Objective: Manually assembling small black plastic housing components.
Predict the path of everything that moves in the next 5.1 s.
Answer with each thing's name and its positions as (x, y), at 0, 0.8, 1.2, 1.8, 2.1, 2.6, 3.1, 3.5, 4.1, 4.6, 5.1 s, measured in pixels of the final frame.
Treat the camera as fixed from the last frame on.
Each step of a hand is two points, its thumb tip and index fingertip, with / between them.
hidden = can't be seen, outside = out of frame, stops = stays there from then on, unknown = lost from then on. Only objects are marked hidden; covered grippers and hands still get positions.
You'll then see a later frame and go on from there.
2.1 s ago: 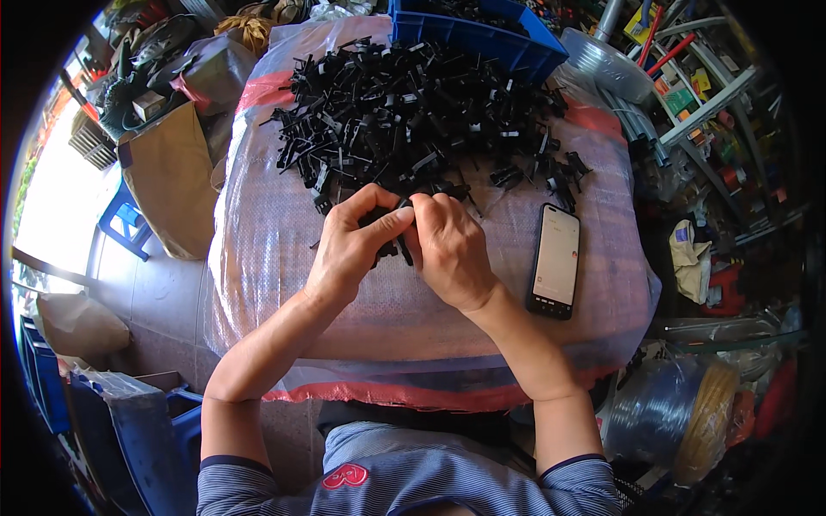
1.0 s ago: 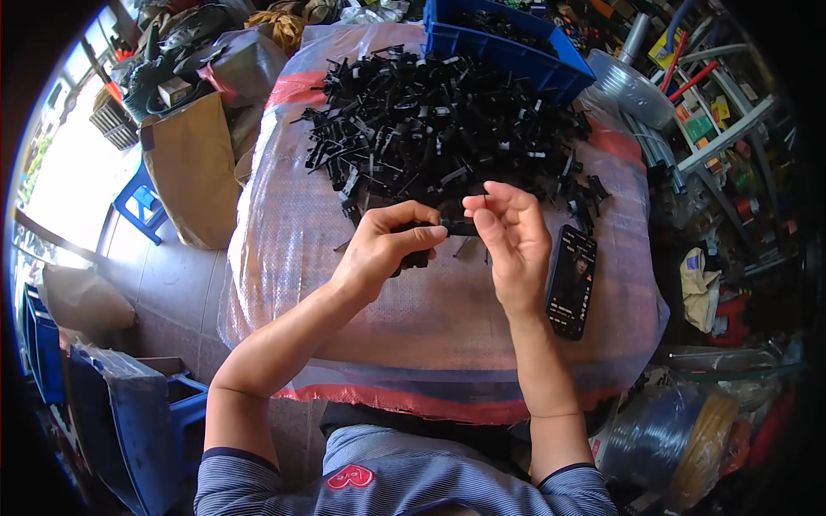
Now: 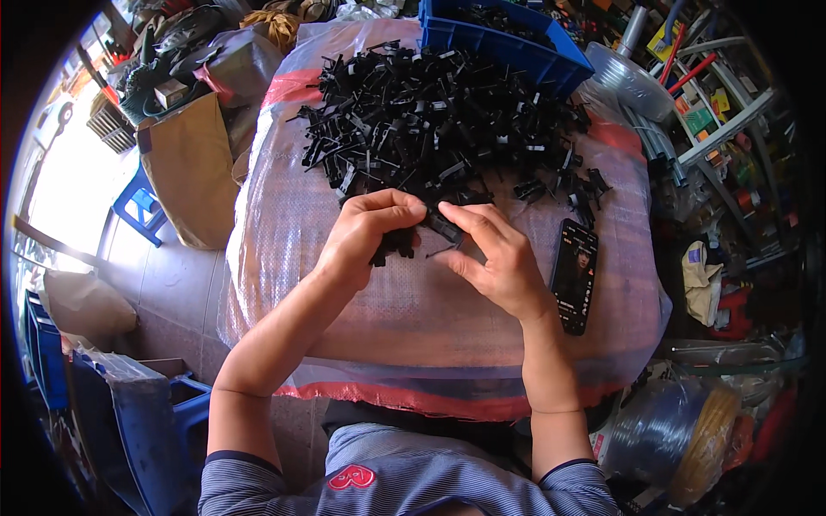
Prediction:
black plastic housing part: (399, 241) (415, 248) hidden hidden hidden hidden hidden hidden hidden hidden hidden
black plastic housing part: (441, 224) (435, 213) (481, 10) hidden hidden hidden hidden hidden hidden hidden hidden
black plastic housing part: hidden hidden (452, 221) (466, 213) (459, 207) (459, 210) (454, 217) (449, 224) (436, 207) (445, 228) (443, 219)
left hand: (418, 208)/(419, 212) (434, 221)/(424, 216) outside (432, 165)/(443, 151) (436, 220)/(439, 188) (437, 222)/(446, 213) (429, 199)/(434, 225) (440, 217)/(442, 217) (418, 191)/(422, 200) (432, 206)/(437, 224) (440, 217)/(435, 217)
right hand: (446, 251)/(447, 205) (442, 233)/(444, 204) (442, 265)/(442, 234) (470, 223)/(473, 202) (471, 218)/(474, 205) (460, 212)/(465, 206) (478, 206)/(492, 181) (458, 220)/(454, 210) (440, 242)/(446, 198) (443, 244)/(446, 198) (434, 234)/(448, 206)

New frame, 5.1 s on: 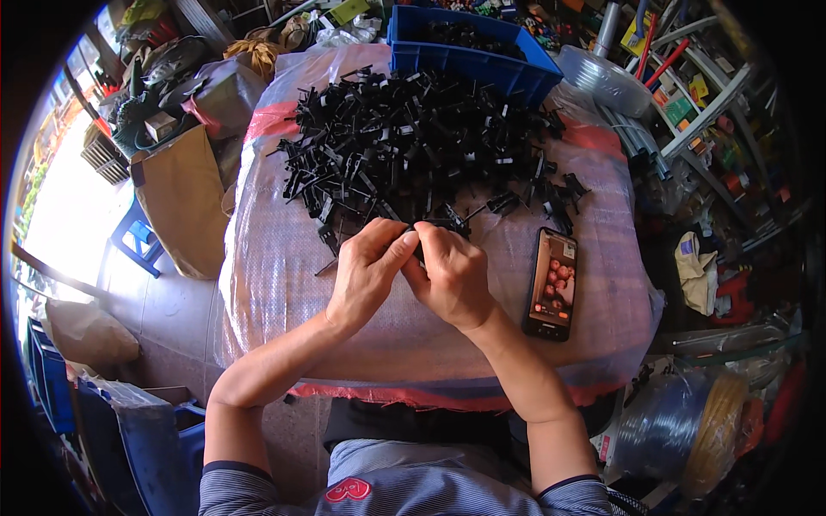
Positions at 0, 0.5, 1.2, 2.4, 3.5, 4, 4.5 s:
black plastic housing part: (414, 240) (355, 250) hidden (373, 250) hidden (349, 227) (367, 275)
black plastic housing part: hidden (432, 234) (428, 260) (411, 239) (407, 236) hidden hidden
black plastic housing part: hidden hidden hidden hidden hidden (413, 259) (422, 233)
left hand: (411, 238)/(408, 238) (364, 218)/(365, 203) (408, 291)/(429, 257) (408, 252)/(405, 230) (409, 243)/(402, 240) (345, 198)/(346, 195) (397, 230)/(403, 248)
right hand: (408, 255)/(417, 227) (453, 238)/(452, 224) (440, 260)/(448, 257) (419, 239)/(419, 232) (416, 249)/(413, 218) (426, 266)/(413, 245) (429, 242)/(432, 218)

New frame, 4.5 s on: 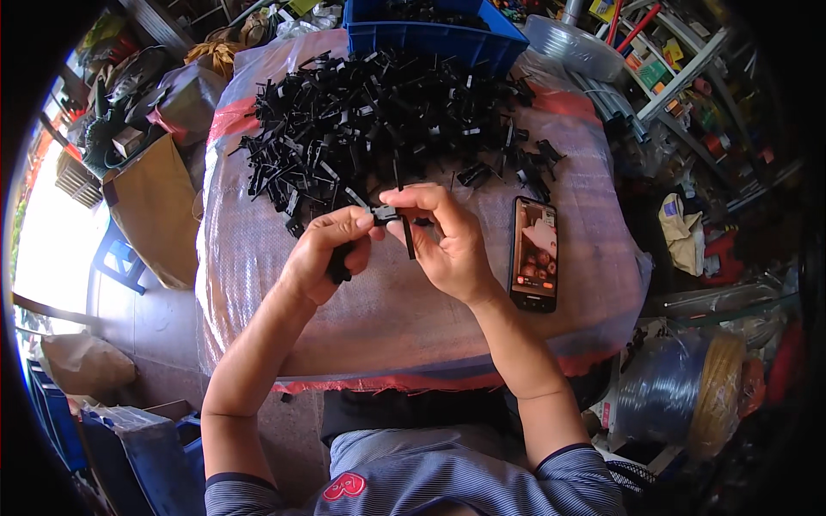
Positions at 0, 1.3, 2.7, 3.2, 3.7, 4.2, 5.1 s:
black plastic housing part: (339, 263) hidden hidden (325, 239) (345, 230) (336, 235) hidden
black plastic housing part: (434, 202) (434, 202) (434, 202) (427, 208) (412, 219) (396, 219) (392, 222)
left hand: (365, 214)/(374, 232) (355, 204)/(355, 209) (378, 219)/(372, 232) (335, 193)/(327, 199) (374, 233)/(374, 190) (373, 230)/(375, 207) (372, 219)/(373, 210)
right hand: (399, 222)/(399, 197) (390, 241)/(384, 196) (384, 238)/(383, 209) (438, 221)/(434, 185) (426, 213)/(418, 185) (414, 217)/(406, 205) (402, 223)/(404, 212)

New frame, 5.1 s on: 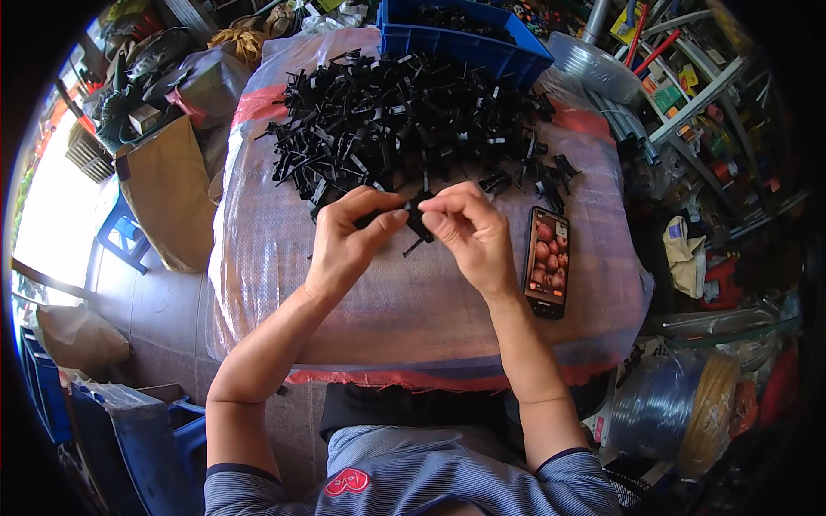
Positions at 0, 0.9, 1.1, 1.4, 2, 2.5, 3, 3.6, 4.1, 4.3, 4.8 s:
black plastic housing part: hidden hidden hidden (430, 220) (421, 205) (428, 219) (418, 232) (405, 205) (422, 221) stops
left hand: (397, 213)/(397, 205) (403, 213)/(405, 221) (409, 221)/(403, 217) (360, 177)/(352, 183) (385, 209)/(392, 206) (411, 221)/(411, 219) (402, 227)/(399, 222) (385, 202)/(389, 199) (406, 222)/(407, 218) (410, 230)/(409, 224) (397, 214)/(398, 212)
right hand: (426, 219)/(428, 210) (412, 234)/(410, 197) (418, 222)/(414, 195) (451, 207)/(456, 166) (430, 216)/(430, 190) (571, 266)/(574, 252) (582, 411)/(537, 418) (388, 390)/(374, 366) (442, 213)/(438, 210) (428, 220)/(423, 215) (425, 247)/(424, 214)

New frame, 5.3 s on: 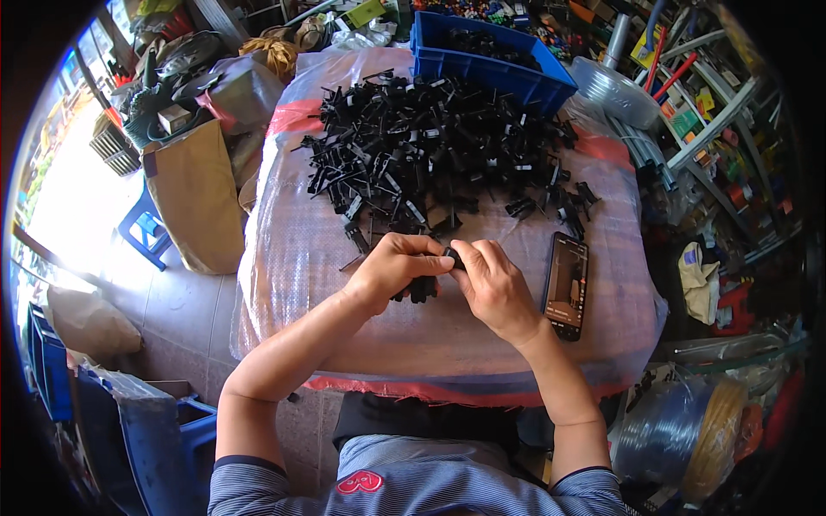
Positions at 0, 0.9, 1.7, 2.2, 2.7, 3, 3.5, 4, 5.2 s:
black plastic housing part: (453, 258) (476, 45) hidden hidden hidden hidden hidden hidden hidden
black plastic housing part: hidden hidden (450, 226) (444, 217) (467, 236) (449, 230) (437, 219) (447, 232) (409, 235)
left hand: (448, 259)/(447, 267) (484, 32)/(471, 34) (436, 229)/(443, 211) (423, 209)/(442, 218) (451, 237)/(454, 237) (448, 242)/(445, 227) (421, 205)/(423, 209) (445, 233)/(440, 233) (447, 243)/(440, 232)
right hand: (457, 272)/(457, 241) (452, 263)/(444, 239) (468, 226)/(451, 201) (444, 239)/(453, 213) (475, 218)/(477, 204) (461, 226)/(464, 216) (451, 243)/(447, 218) (446, 247)/(448, 219) (455, 234)/(451, 227)

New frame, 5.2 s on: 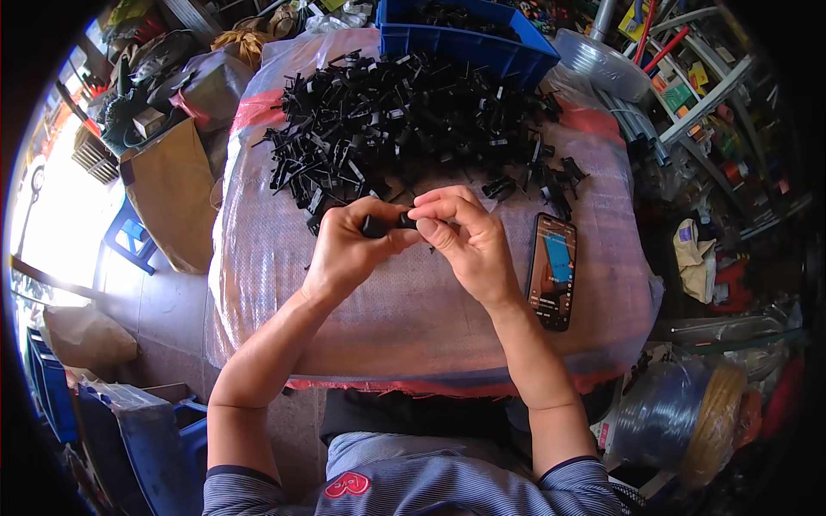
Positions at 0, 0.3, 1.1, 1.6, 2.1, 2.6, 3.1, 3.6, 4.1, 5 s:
black plastic housing part: (373, 227) (399, 249) (348, 206) (379, 225) (337, 196) (364, 217) (370, 236) (392, 262) (397, 261) (358, 208)
black plastic housing part: (405, 221) (423, 235) (400, 218) (414, 222) (351, 231) hidden hidden hidden hidden hidden
black plastic housing part: hidden hidden hidden hidden (419, 216) (420, 215) (415, 220) (417, 231) (421, 230) (394, 203)
left hand: (414, 234)/(408, 221) (422, 249)/(421, 224) (386, 198)/(384, 209) (413, 225)/(403, 221) (372, 208)/(382, 181) (397, 220)/(389, 209) (408, 234)/(403, 216) (413, 241)/(411, 227) (420, 244)/(416, 227) (396, 208)/(385, 210)
right hand: (421, 225)/(417, 217) (431, 219)/(430, 218) (409, 248)/(409, 204) (411, 238)/(416, 211) (431, 228)/(424, 204) (439, 204)/(446, 185) (426, 221)/(415, 202) (436, 223)/(422, 215) (440, 219)/(429, 211) (402, 216)/(399, 187)

